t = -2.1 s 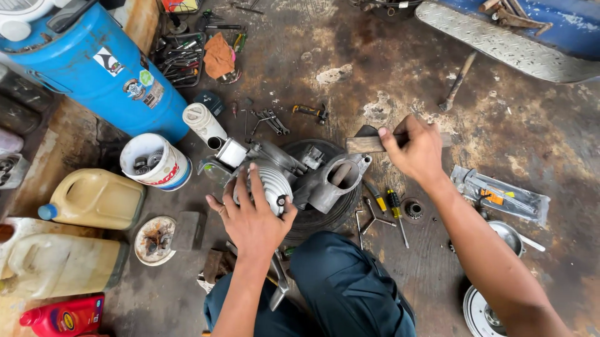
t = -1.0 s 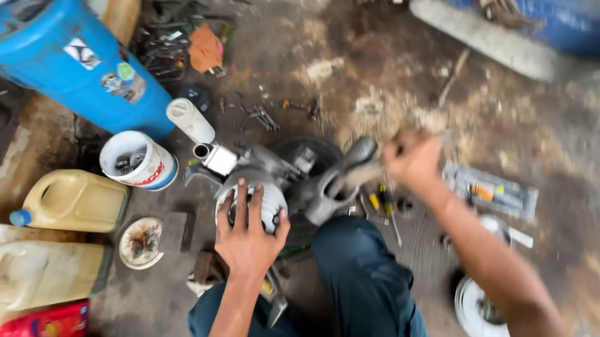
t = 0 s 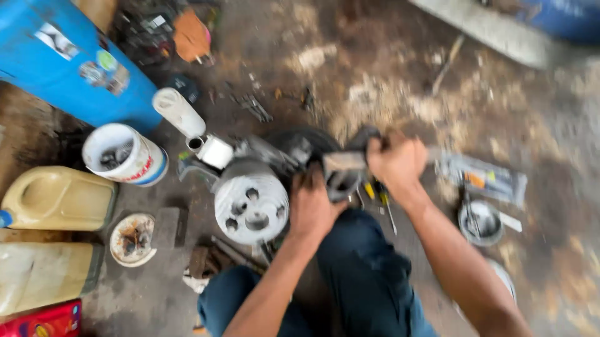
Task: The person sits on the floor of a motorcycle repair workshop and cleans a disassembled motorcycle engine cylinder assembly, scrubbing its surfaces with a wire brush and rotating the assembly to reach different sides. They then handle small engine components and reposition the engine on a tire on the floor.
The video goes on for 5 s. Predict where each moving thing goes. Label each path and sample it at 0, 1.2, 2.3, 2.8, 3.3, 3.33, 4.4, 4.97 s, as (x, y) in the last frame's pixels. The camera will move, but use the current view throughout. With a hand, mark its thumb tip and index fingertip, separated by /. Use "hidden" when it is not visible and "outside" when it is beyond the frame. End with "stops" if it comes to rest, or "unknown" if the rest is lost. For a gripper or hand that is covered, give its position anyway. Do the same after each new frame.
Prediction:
silver motorcycle engine assembly: (265, 180) (267, 188) (266, 183) (269, 192) (270, 189) (270, 190) (269, 189) (262, 188)
wooden wire brush: (366, 159) (417, 150) (381, 186) (423, 170) (401, 175) (401, 175) (386, 162) (377, 118)
left hand: (347, 205)/(318, 167) (349, 210)/(321, 169) (348, 208)/(328, 169) (350, 211)/(329, 175) (353, 211)/(330, 173) (353, 211)/(330, 173) (356, 212)/(330, 175) (251, 230)/(252, 213)
right hand: (374, 139)/(384, 146) (422, 163)/(424, 152) (382, 206)/(387, 198) (419, 187)/(428, 170) (396, 190)/(409, 170) (395, 190)/(408, 170) (390, 175)/(396, 156) (367, 139)/(383, 130)

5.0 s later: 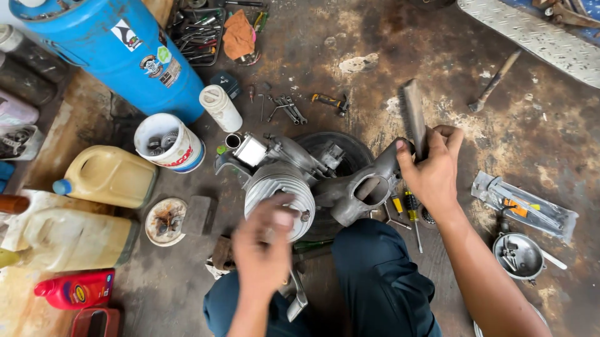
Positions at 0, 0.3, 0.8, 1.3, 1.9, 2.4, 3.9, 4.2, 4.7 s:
silver motorcycle engine assembly: (293, 180) (292, 182) (290, 180) (288, 180) (293, 179) (297, 181) (291, 158) (291, 156) (284, 158)
wooden wire brush: (416, 126) (411, 121) (410, 122) (421, 129) (420, 126) (427, 127) (393, 187) (381, 193) (351, 212)
left hand: (284, 214)/(286, 199) (212, 179)/(218, 187) (232, 168)/(238, 181) (236, 178)/(248, 185) (243, 158)/(243, 174) (256, 153)/(249, 172) (269, 165)/(253, 162) (297, 172)/(251, 168) (302, 180)/(258, 179)
right hand: (403, 146)/(420, 138) (407, 143)/(420, 139) (394, 137)/(401, 145) (398, 139)/(399, 140) (392, 134)/(398, 139) (390, 138)/(402, 143) (387, 202)/(402, 191) (389, 214)/(389, 198) (362, 232)/(359, 223)

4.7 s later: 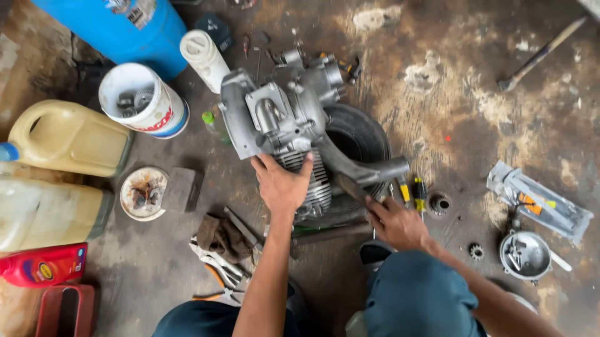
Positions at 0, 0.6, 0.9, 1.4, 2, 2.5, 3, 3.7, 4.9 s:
wooden wire brush: (360, 195) (357, 167) (349, 165) (361, 172) (360, 167) (354, 167) (343, 157) (363, 174) (398, 177)
right hand: (371, 217)/(368, 206) (363, 181)/(356, 160) (356, 179)/(348, 158) (366, 189)/(359, 164) (370, 189)/(367, 161) (363, 188)/(357, 159) (350, 180)/(348, 151) (379, 194)/(382, 191) (406, 195)/(407, 170)

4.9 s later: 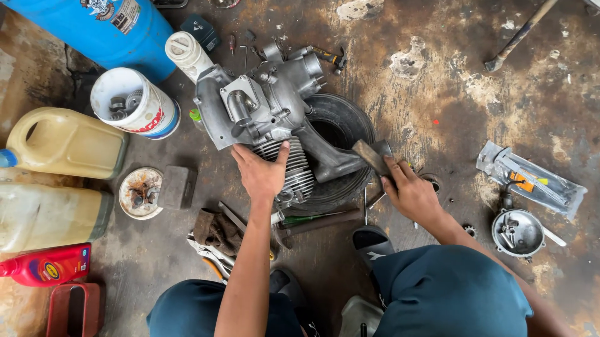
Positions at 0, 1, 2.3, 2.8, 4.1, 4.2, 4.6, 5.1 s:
wooden wire brush: (377, 163) (330, 171) (343, 176) (396, 155) (344, 163) (354, 164) (372, 163) (342, 155)
right hand: (386, 180)/(386, 155) (343, 180)/(334, 172) (359, 188)/(350, 178) (401, 175)/(401, 160) (350, 177)/(347, 169) (370, 179)/(364, 170) (381, 177)/(379, 168) (349, 172)/(345, 160)

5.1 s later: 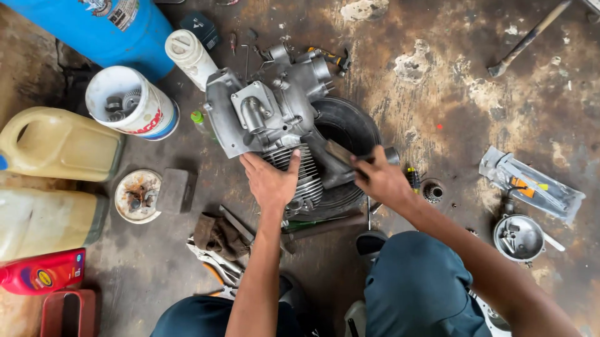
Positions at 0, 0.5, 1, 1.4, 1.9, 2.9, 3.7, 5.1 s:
wooden wire brush: (349, 158) (346, 159) (327, 152) (364, 152) (359, 152) (324, 132) (308, 125) (333, 127)
right hand: (356, 175)/(352, 164) (353, 177)/(350, 163) (336, 172)/(332, 154) (367, 169)/(370, 155) (364, 170)/(371, 156) (333, 150)/(329, 128) (313, 147)/(310, 128) (338, 150)/(336, 132)

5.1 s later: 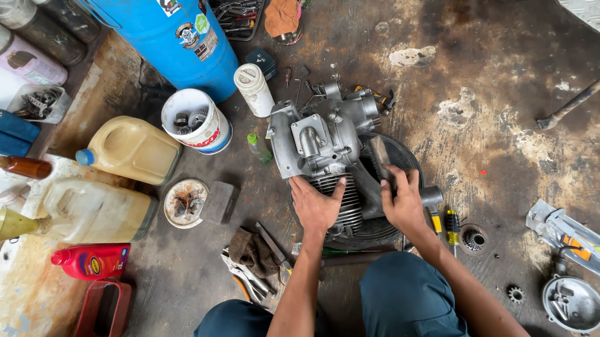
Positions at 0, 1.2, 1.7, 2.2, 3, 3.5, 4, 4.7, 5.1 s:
silver motorcycle engine assembly: (327, 157) (328, 155) (327, 154) (314, 154) (319, 159) (318, 154) (328, 157) (332, 146) (330, 149)
wooden wire brush: (383, 161) (383, 161) (384, 163) (375, 172) (353, 203) (362, 202) (347, 203) (402, 193) (395, 176)
left hand: (344, 182)/(296, 172) (325, 181)/(298, 156) (336, 195)/(319, 157) (301, 185)/(283, 178) (305, 180)/(287, 181) (302, 185)/(287, 188) (280, 184)/(304, 172) (290, 172)/(304, 179) (298, 187)/(308, 183)
right hand: (386, 183)/(386, 166) (382, 178)/(389, 164) (382, 179)/(390, 167) (378, 190)/(382, 172) (355, 224)/(353, 214) (367, 220)/(364, 215) (353, 223)/(349, 214) (405, 218)/(406, 206) (401, 195)/(402, 177)

